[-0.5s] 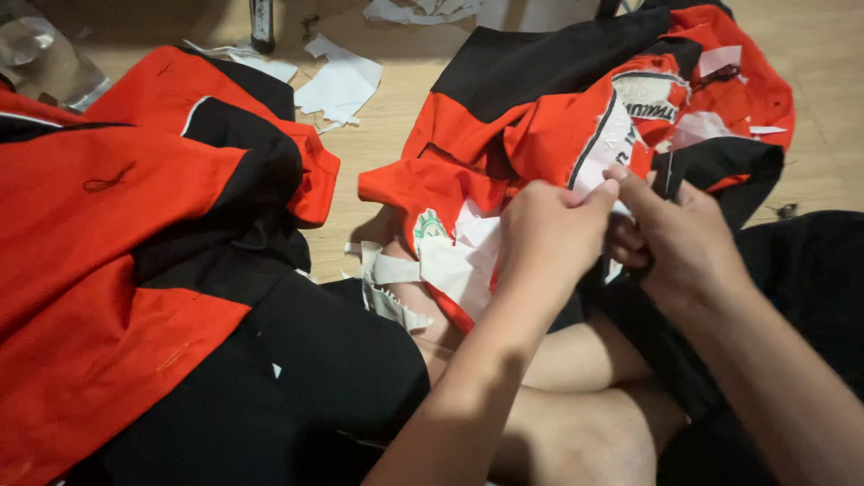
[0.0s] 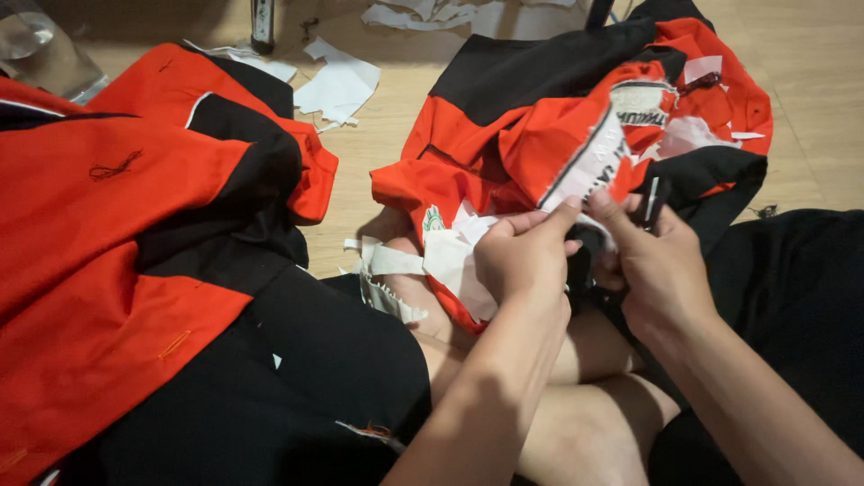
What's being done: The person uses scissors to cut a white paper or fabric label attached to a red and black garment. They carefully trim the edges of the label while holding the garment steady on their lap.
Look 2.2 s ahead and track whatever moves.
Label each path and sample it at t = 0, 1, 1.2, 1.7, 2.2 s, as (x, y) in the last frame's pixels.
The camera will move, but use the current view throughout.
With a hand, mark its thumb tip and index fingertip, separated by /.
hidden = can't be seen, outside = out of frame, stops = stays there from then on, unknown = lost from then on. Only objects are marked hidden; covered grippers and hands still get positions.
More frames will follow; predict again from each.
small black thread scissors: (651, 205) (626, 215) (617, 214) (606, 217) (610, 204)
left hand: (575, 194)/(550, 218) (596, 193)/(589, 212) (587, 192)/(570, 211) (564, 190)/(575, 212) (563, 217)/(569, 229)
right hand: (597, 192)/(623, 213) (591, 217)/(582, 224) (583, 222)/(575, 231) (588, 227)/(584, 254) (567, 196)/(570, 218)

